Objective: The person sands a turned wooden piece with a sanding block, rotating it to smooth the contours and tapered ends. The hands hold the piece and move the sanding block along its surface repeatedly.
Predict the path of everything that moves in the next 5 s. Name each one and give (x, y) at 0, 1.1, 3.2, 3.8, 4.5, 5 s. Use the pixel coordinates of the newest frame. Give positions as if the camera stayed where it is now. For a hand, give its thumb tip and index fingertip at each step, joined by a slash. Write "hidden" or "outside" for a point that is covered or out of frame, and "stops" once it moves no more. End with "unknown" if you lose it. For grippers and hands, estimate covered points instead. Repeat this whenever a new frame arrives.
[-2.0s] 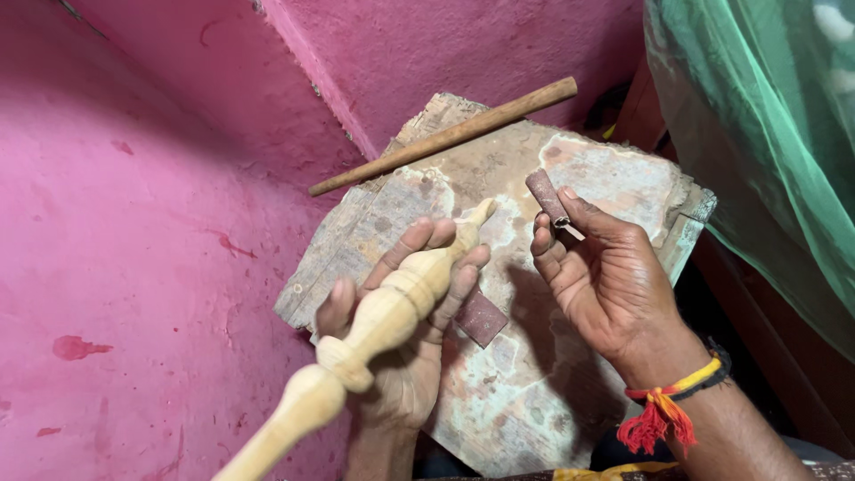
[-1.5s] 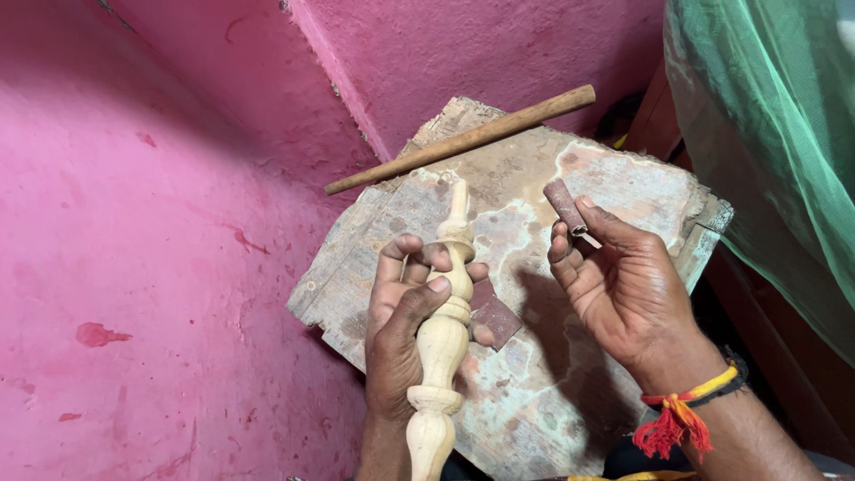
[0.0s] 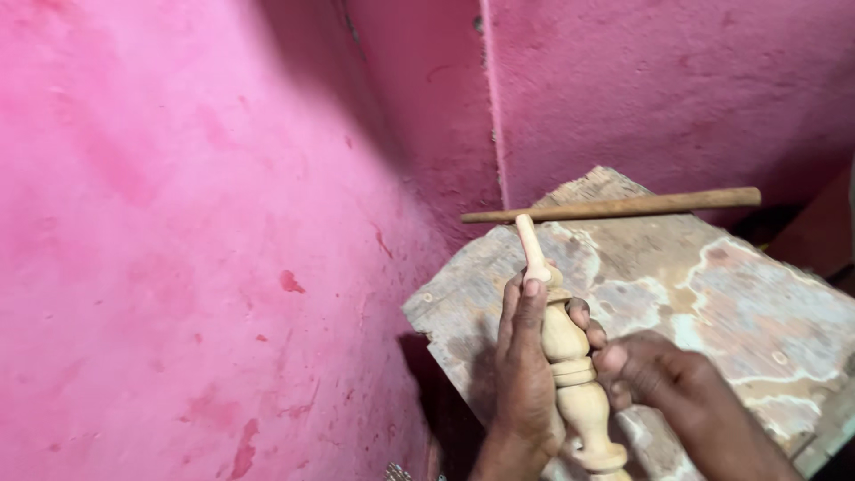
turned pale wooden spindle: (572, 367) (544, 383) (488, 310) (585, 341) (678, 380) (678, 380)
rolled reddish-brown sandpaper: hidden hidden (677, 311) (715, 272) (728, 281) (724, 284)
left hand: (531, 282)/(547, 273) (407, 277)/(432, 317) (464, 274)/(487, 253) (551, 282)/(581, 256) (657, 310)/(688, 286) (657, 309)/(685, 286)
right hand: (606, 364)/(595, 360) (597, 434)/(602, 415) (677, 292)/(659, 293) (743, 285)/(721, 273) (762, 302)/(753, 263) (764, 295)/(745, 271)

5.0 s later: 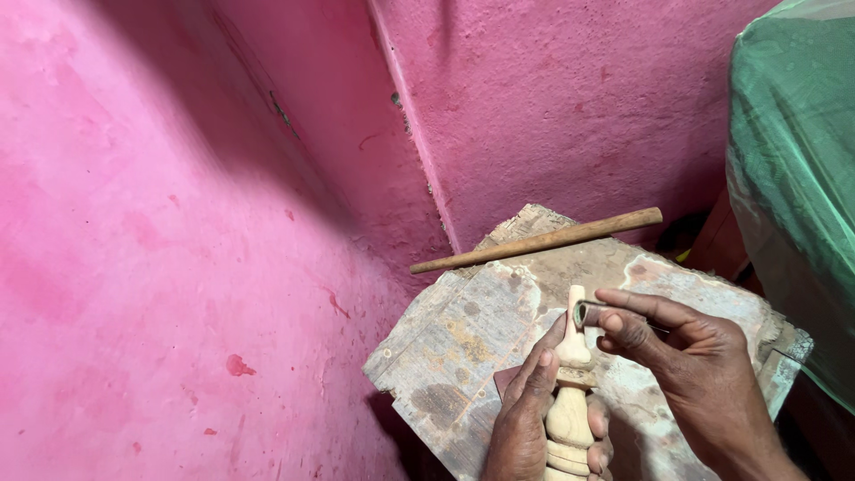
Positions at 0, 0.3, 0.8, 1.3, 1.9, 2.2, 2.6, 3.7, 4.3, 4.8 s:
turned pale wooden spindle: (570, 408) (575, 408) (572, 403) (584, 409) (573, 404) (561, 401) (584, 414) (578, 415) (589, 411) (576, 410)
rolled reddish-brown sandpaper: (589, 315) (598, 314) (581, 329) (608, 311) (591, 329) (571, 333) (603, 311) (591, 318) (617, 298) (588, 326)
left hand: (540, 348)/(565, 320) (551, 349)/(580, 323) (548, 355)/(572, 328) (552, 353)/(587, 331) (555, 357)/(579, 336) (547, 350)/(576, 330) (562, 362)/(583, 336) (559, 357)/(584, 332) (561, 358)/(590, 332) (557, 356)/(582, 329)
right hand: (616, 321)/(603, 301) (624, 316)/(610, 301) (608, 329)/(599, 320) (614, 329)/(607, 321) (620, 325)/(609, 319) (611, 330)/(599, 321) (618, 323)/(606, 316) (619, 325)/(607, 319) (624, 318)/(614, 311) (616, 325)/(603, 320)

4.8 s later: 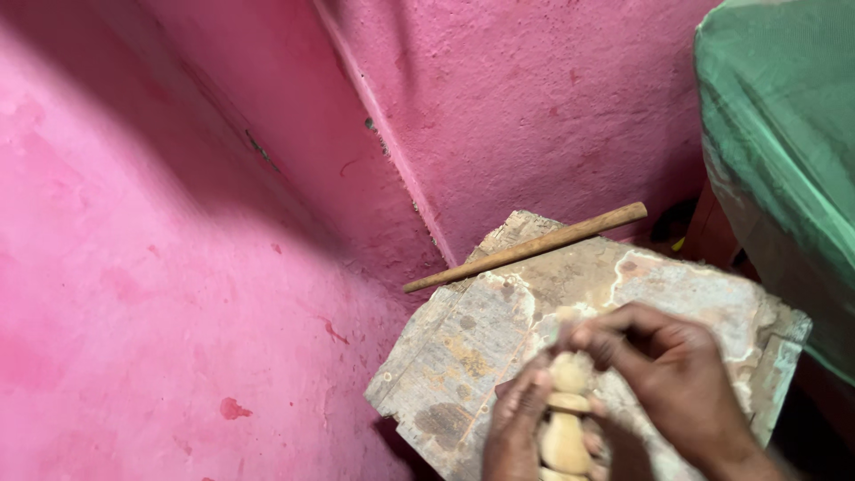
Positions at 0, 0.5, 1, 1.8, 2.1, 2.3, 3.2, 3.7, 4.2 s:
rolled reddish-brown sandpaper: (568, 335) (552, 347) (572, 327) (580, 313) (590, 309) (571, 326) (585, 316) (562, 332) (559, 347)
left hand: (540, 370)/(565, 338) (552, 374)/(568, 339) (545, 375)/(563, 343) (532, 375)/(551, 337) (554, 378)/(570, 340) (553, 376)/(565, 342) (545, 376)/(571, 343) (556, 379)/(575, 349) (548, 373)/(572, 341)

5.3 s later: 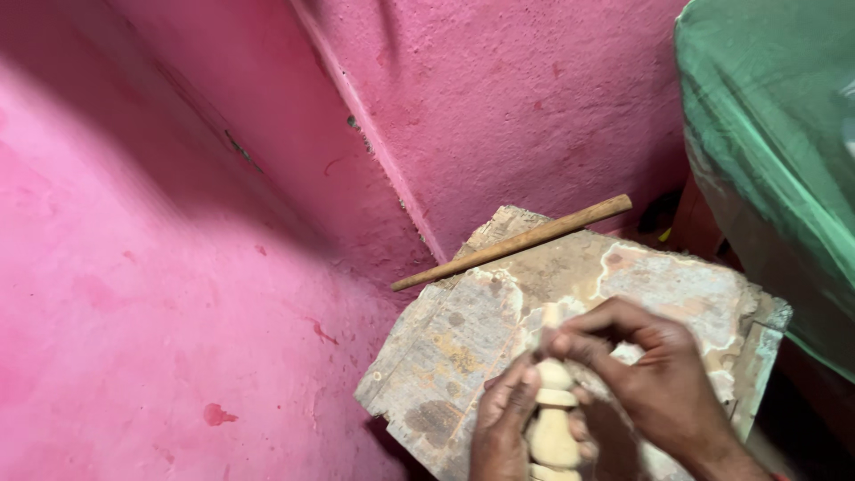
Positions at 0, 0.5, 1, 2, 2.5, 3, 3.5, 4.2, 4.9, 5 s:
rolled reddish-brown sandpaper: (546, 342) (561, 314) (553, 322) (550, 334) (565, 314) (545, 328) (567, 311) (579, 305) (543, 341) (557, 316)
left hand: (529, 369)/(558, 340) (536, 380)/(548, 336) (546, 386)/(556, 345) (538, 372)/(559, 339) (543, 382)/(555, 336) (552, 387)/(552, 343) (537, 378)/(545, 331) (551, 385)/(558, 340) (560, 392)/(553, 342) (557, 395)/(547, 341)
right hand: (568, 339)/(565, 332) (567, 338)/(563, 325) (570, 334)/(568, 324) (567, 335)/(568, 327) (570, 330)/(566, 323) (573, 334)/(569, 323) (594, 320)/(583, 302) (583, 323)/(568, 316) (576, 335)/(565, 324) (577, 332)/(568, 317)

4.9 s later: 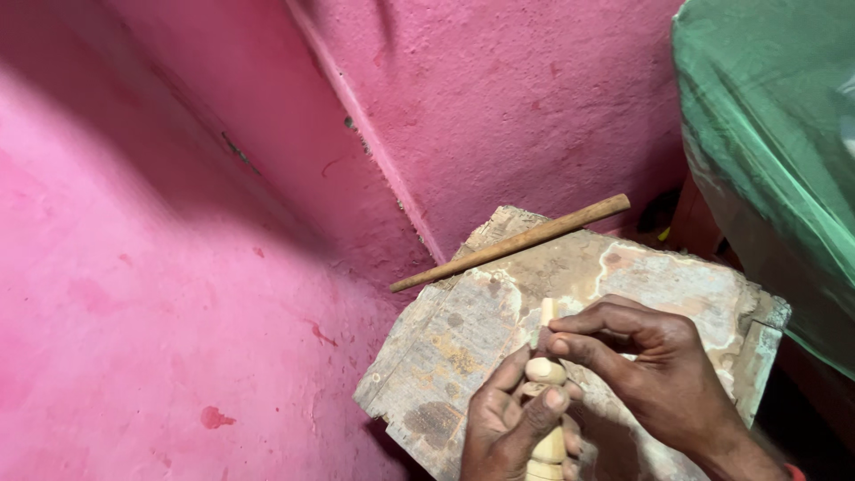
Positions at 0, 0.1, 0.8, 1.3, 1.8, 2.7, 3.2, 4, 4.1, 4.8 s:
rolled reddish-brown sandpaper: (542, 342) (556, 316) (560, 319) (573, 305) (544, 335) (556, 324) (543, 342) (570, 312) (548, 340) (563, 314)

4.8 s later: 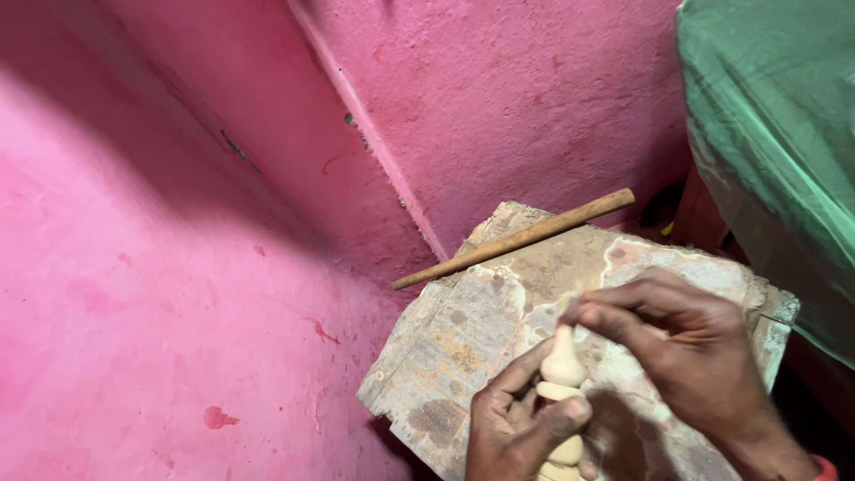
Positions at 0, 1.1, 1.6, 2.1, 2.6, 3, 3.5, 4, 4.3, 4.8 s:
rolled reddish-brown sandpaper: (572, 311) (551, 335) (568, 322) (575, 306) (550, 332) (584, 304) (551, 333) (556, 330) (551, 337) (580, 305)
left hand: (577, 404)/(563, 342) (555, 389)/(564, 338) (565, 397)/(568, 341) (573, 403)/(563, 338) (555, 392)/(563, 338) (570, 400)/(568, 342) (567, 397)/(565, 343) (564, 393)/(566, 340) (559, 389)/(570, 339) (570, 403)/(565, 342)

